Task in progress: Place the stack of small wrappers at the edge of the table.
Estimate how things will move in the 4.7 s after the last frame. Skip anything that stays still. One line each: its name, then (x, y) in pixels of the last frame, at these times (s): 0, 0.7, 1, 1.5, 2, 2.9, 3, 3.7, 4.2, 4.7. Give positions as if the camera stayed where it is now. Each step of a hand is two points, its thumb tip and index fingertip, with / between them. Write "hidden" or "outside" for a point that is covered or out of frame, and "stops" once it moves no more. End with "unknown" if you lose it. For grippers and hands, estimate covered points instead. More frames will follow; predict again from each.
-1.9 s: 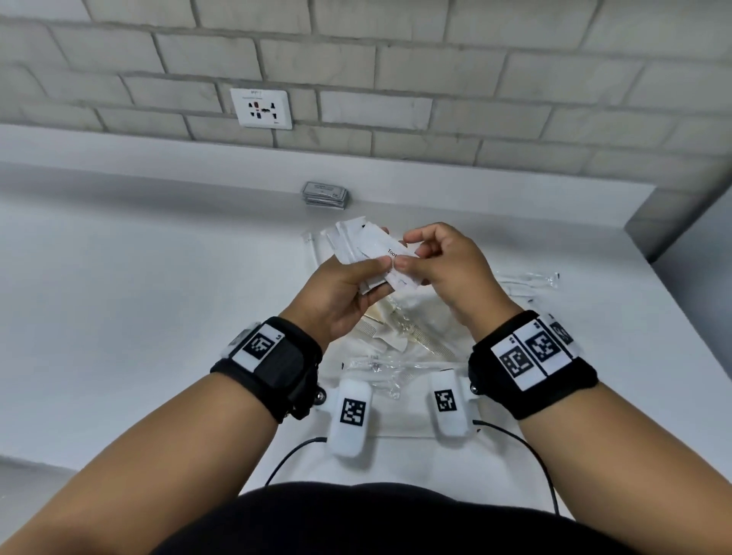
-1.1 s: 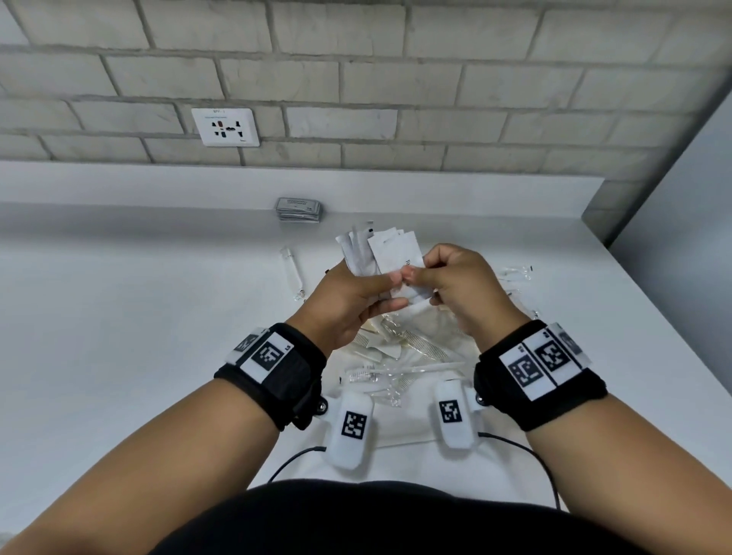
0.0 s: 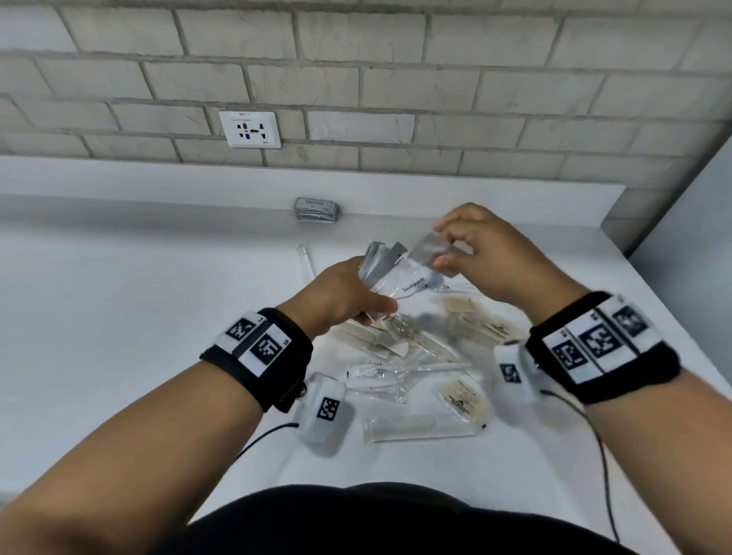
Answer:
stack of small white sachets: (403, 268) (402, 269) (378, 277) (379, 268) (394, 266) (386, 277) (384, 272) (399, 285) (362, 295) (396, 286)
left hand: (397, 305)/(387, 284) (407, 292)/(415, 277) (385, 291)/(395, 289) (384, 273)/(387, 267) (393, 284)/(393, 272) (380, 292)/(376, 282) (381, 288)/(382, 281) (375, 288)/(384, 291) (359, 233)/(388, 311) (361, 245)/(372, 266)
right hand: (432, 258)/(446, 257) (411, 273)/(410, 261) (432, 271)/(429, 264) (414, 270)/(396, 278) (417, 266)/(410, 261) (387, 284)/(389, 275) (385, 283)/(390, 263) (402, 270)/(399, 270) (366, 300)/(378, 289) (381, 272)/(376, 273)

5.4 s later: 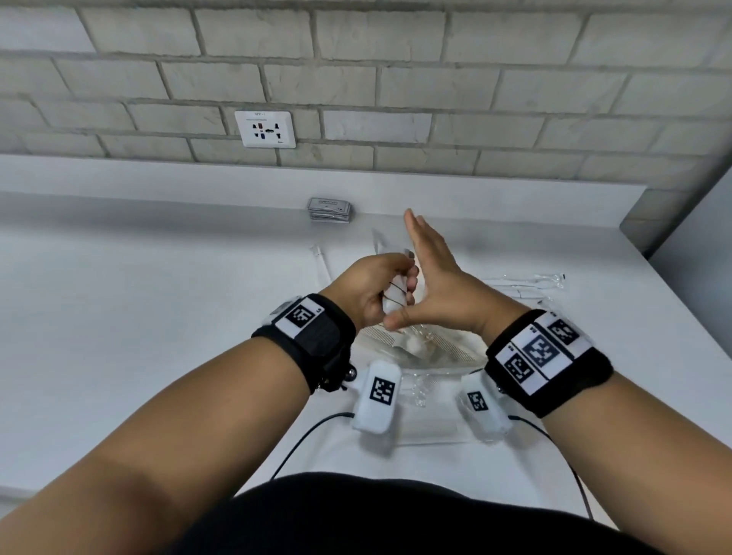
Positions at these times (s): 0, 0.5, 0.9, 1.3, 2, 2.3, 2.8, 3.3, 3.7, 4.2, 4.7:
stack of small white sachets: (396, 291) (405, 272) (403, 283) (405, 285) (397, 283) (384, 265) (383, 257) (342, 243) (323, 236) stops
left hand: (410, 268)/(414, 270) (430, 272)/(438, 282) (409, 222)/(438, 252) (402, 219)/(437, 247) (406, 255)/(415, 251) (375, 236)/(381, 222) (354, 238)/(358, 221) (317, 281)/(319, 283) (317, 250)/(318, 231) (319, 244)/(323, 225) (320, 246)/(329, 220)
right hand: (379, 321)/(408, 208) (391, 316)/(396, 203) (387, 326)/(406, 197) (387, 327)/(409, 199) (376, 334)/(397, 204) (374, 277)/(394, 267) (388, 291)/(387, 279) (358, 253)/(360, 250) (335, 250)/(334, 243) (332, 251)/(337, 233) (332, 248)/(336, 240)

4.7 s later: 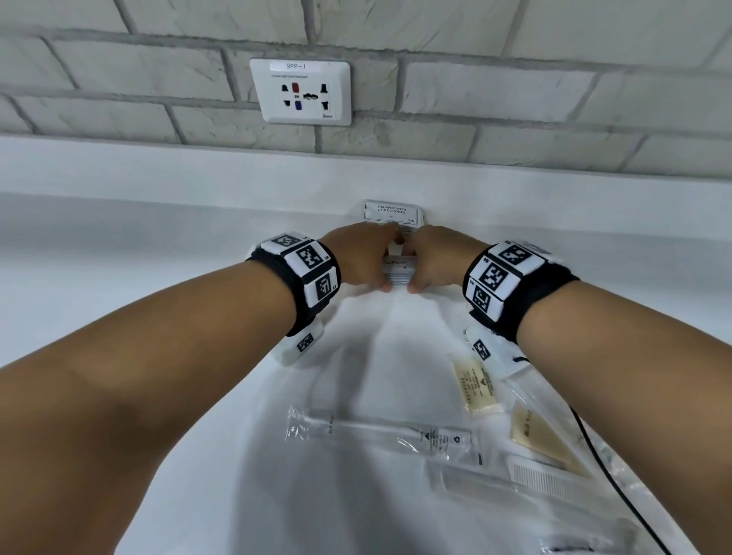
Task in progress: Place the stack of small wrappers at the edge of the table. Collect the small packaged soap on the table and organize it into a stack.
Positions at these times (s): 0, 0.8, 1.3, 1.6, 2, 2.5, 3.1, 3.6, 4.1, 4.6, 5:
bunch of wrapped cream soaps: (476, 386) (476, 386) (476, 386) (476, 386) (476, 386) (470, 393) (435, 389) (498, 396) (595, 454) (593, 432) (691, 393)
wrapped cream soap bar: (541, 437) (541, 437) (541, 437) (541, 437) (541, 437) (541, 437) (531, 432) (654, 428) outside outside (728, 440)
left hand: (392, 285)/(398, 239) (398, 289)/(386, 273) (393, 285)/(387, 273) (395, 282)/(395, 266) (401, 285)/(401, 250) (463, 389)/(479, 386) (445, 433)/(439, 387) (539, 427)/(509, 400) (616, 499)/(597, 455) (628, 474)/(587, 461) outside/(686, 421)
right hand: (411, 289)/(410, 271) (406, 298)/(406, 268) (413, 291)/(404, 264) (406, 291)/(404, 261) (404, 291)/(404, 249) (541, 343)/(528, 339) (550, 455)/(554, 413) (650, 437)/(692, 453) outside outside outside

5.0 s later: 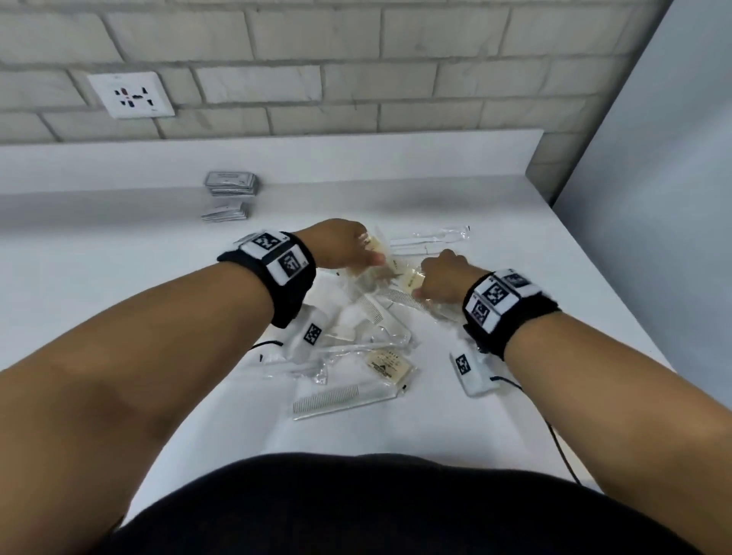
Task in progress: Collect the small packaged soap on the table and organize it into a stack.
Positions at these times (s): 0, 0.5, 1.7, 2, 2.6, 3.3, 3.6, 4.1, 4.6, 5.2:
bunch of wrapped cream soaps: (373, 248) (399, 269) (292, 313) (292, 295) (336, 265) (357, 267) (375, 268) (413, 274) (430, 284) (429, 279)
wrapped cream soap bar: (412, 279) (439, 289) (361, 357) (366, 354) (308, 255) (376, 255) (407, 255) (481, 300) (510, 327) (511, 309)
left hand: (386, 259)/(358, 259) (411, 281)/(388, 262) (315, 309)/(321, 320) (317, 282)/(313, 283) (292, 227)/(355, 246) (369, 264)/(383, 260) (400, 266)/(406, 253) (453, 286)/(444, 256) (479, 291)/(468, 267) (477, 284)/(466, 265)
right hand: (413, 289)/(426, 277) (432, 305)/(449, 286) (371, 375)/(376, 347) (391, 372)/(374, 324) (299, 231)/(325, 222) (340, 322)/(336, 215) (411, 249)/(419, 248) (476, 262)/(477, 272) (493, 276)/(497, 288) (496, 293)/(502, 287)

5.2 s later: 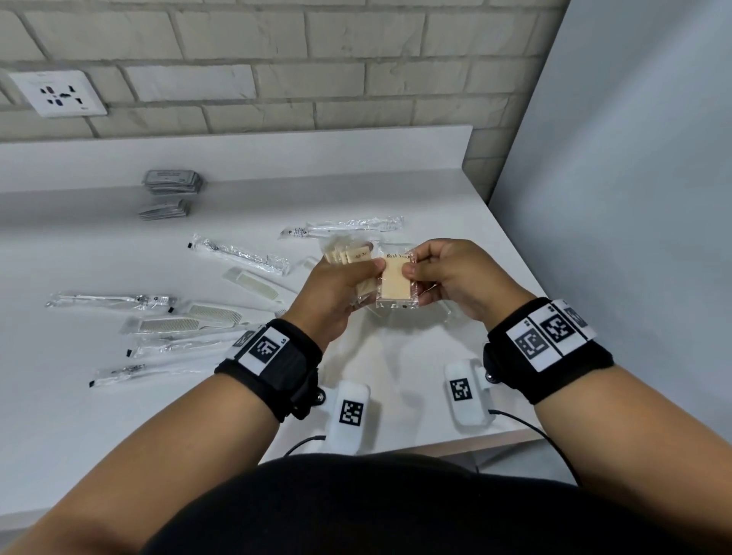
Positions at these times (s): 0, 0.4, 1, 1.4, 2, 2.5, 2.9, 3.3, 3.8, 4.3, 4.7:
bunch of wrapped cream soaps: (351, 263) (342, 282) (321, 268) (326, 264) (329, 275) (330, 277) (329, 276) (314, 274) (330, 289) (306, 295) (303, 280)
wrapped cream soap bar: (396, 279) (421, 356) (414, 352) (414, 352) (414, 352) hidden hidden hidden hidden hidden hidden
wrapped cream soap bar: hidden (355, 279) (357, 259) (364, 263) (400, 289) (417, 358) (417, 358) (417, 358) (417, 358) hidden hidden
wrapped cream soap bar: hidden hidden hidden hidden hidden (351, 274) (365, 273) (377, 280) (414, 330) (411, 352) (411, 352)
wrapped cream soap bar: hidden hidden hidden hidden hidden hidden hidden hidden hidden (337, 295) (340, 275)
left hand: (384, 263)/(373, 246) (349, 277)/(353, 272) (345, 258)/(352, 256) (359, 267)/(351, 253) (343, 268)/(347, 257) (356, 268)/(362, 267) (357, 272)/(356, 267) (341, 265)/(342, 262) (338, 288)/(354, 278) (334, 296)/(337, 286) (318, 263)/(335, 269)
right hand: (402, 271)/(407, 265) (428, 346)/(429, 330) (374, 257)/(376, 260) (383, 263)/(388, 263) (411, 288)/(416, 281) (366, 277)/(371, 262) (391, 270)/(373, 270) (384, 245)/(385, 250) (400, 300)/(402, 301) (368, 279)/(367, 279) (362, 262)/(363, 265)

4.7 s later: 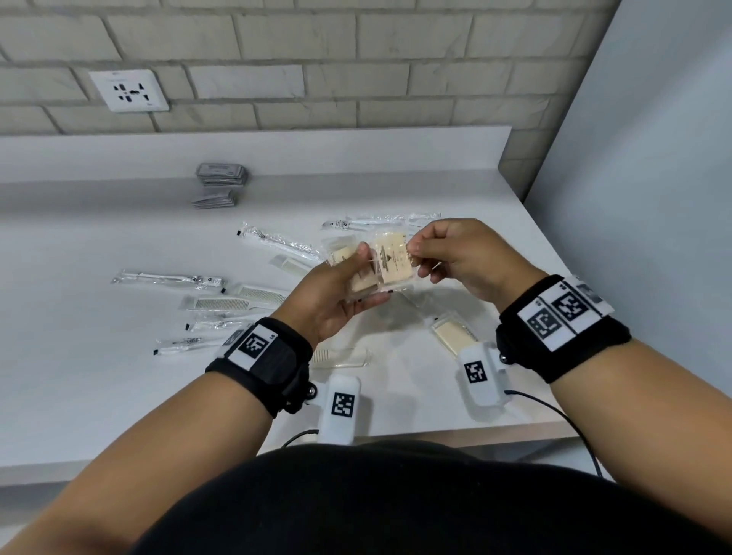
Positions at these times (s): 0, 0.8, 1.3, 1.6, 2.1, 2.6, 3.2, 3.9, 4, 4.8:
bunch of wrapped cream soaps: (353, 264) (344, 243) (344, 264) (356, 267) (362, 261) (354, 250) (353, 279) (353, 248) (348, 244) (359, 279)
wrapped cream soap bar: (393, 257) (386, 242) (428, 258) (462, 323) (454, 328) (454, 328) (454, 328) (454, 328) (454, 328) hidden
wrapped cream soap bar: hidden hidden hidden hidden (385, 259) (378, 248) (385, 257) (394, 247) (388, 232) (459, 337)
left hand: (369, 248)/(383, 256) (375, 246)/(368, 236) (356, 256)/(362, 250) (366, 265)/(378, 261) (381, 263)/(385, 254) (375, 248)/(379, 243) (365, 243)/(379, 265) (382, 255)/(380, 245) (380, 249)/(378, 240) (370, 277)/(372, 268)
right hand: (411, 249)/(413, 251) (400, 253)/(406, 226) (436, 252)/(432, 239) (458, 316)/(445, 305) (399, 251)/(403, 248) (393, 251)/(395, 253) (405, 245)/(405, 250) (397, 240)/(399, 225) (388, 259)/(396, 245) (423, 287)/(423, 272)

